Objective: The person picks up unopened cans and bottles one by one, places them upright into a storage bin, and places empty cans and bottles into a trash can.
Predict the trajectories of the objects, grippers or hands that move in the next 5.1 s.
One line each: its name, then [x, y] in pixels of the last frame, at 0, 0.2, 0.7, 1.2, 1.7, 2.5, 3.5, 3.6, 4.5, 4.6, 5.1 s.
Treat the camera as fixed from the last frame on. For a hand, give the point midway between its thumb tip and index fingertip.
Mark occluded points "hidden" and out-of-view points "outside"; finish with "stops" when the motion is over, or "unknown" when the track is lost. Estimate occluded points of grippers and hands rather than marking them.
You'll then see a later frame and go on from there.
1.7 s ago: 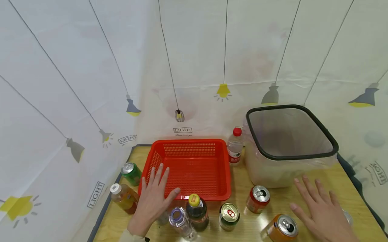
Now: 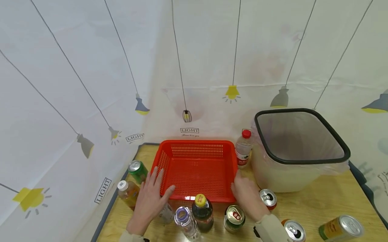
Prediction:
clear water bottle with red cap: [243, 149] [243, 149] [243, 149] [243, 146] [244, 145] [236, 138] [219, 151] [219, 151] [228, 151] stops
left hand: [171, 174] [169, 173] [166, 163] [164, 169] stops
right hand: [234, 176] [234, 176] [236, 159] [237, 141] [239, 140] [234, 130] [215, 143] [216, 143] [234, 170] [234, 171] [238, 177]

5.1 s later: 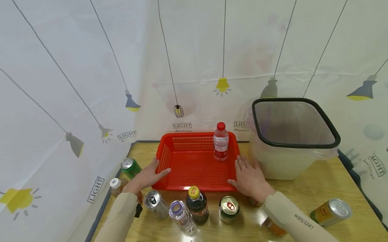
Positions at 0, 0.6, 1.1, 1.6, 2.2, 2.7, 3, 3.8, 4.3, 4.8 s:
amber tea bottle with white cap: [119, 188] [119, 188] [119, 188] [125, 193] [126, 193] [121, 191] [116, 175] [169, 141] [193, 141] [198, 141]
left hand: [166, 161] [150, 158] [119, 171] [123, 176] [130, 179] [124, 177] [123, 162] [177, 130] [199, 132] [204, 131]

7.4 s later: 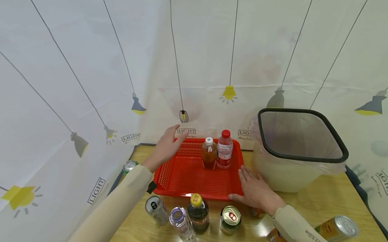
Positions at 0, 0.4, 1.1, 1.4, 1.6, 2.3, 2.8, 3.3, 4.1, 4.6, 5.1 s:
green soda can: [130, 168] [130, 168] [130, 168] [130, 168] [130, 168] [130, 168] [137, 171] [136, 169] [145, 156] [165, 148] [184, 146]
left hand: [185, 128] [171, 131] [144, 141] [137, 146] [136, 150] [133, 157] [138, 162] [137, 160] [147, 148] [168, 141] [187, 139]

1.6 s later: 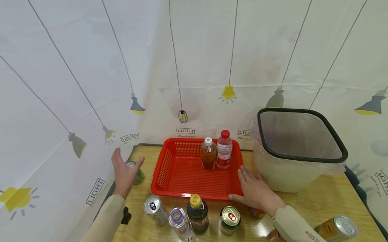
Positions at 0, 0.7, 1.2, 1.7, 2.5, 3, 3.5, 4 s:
green soda can: [135, 173] [135, 173] [136, 172] [134, 170] [143, 157] [164, 149] [184, 146] [187, 149]
left hand: [134, 150] [132, 158] [137, 163] [135, 161] [146, 148] [167, 142] [186, 139] [190, 140]

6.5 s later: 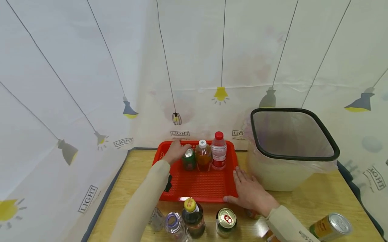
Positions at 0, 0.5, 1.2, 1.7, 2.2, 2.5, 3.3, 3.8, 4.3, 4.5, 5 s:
slim silver can: [156, 219] [156, 219] [156, 219] [156, 219] [156, 219] [156, 219] [149, 215] [141, 212] [133, 198] [133, 190] [146, 167]
left hand: [187, 140] [182, 133] [159, 145] [146, 168] [140, 184] [146, 192] [159, 202] [148, 199] [138, 182] [138, 175] [148, 153]

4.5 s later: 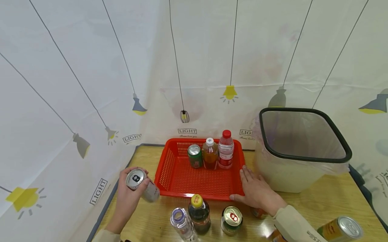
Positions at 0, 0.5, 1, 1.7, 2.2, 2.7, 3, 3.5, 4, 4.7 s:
slim silver can: [143, 185] [155, 163] [172, 151] [179, 151] stops
left hand: [146, 171] [156, 149] [174, 139] [182, 142] [183, 143] [183, 145] [183, 142] [175, 141] [168, 159] [170, 172]

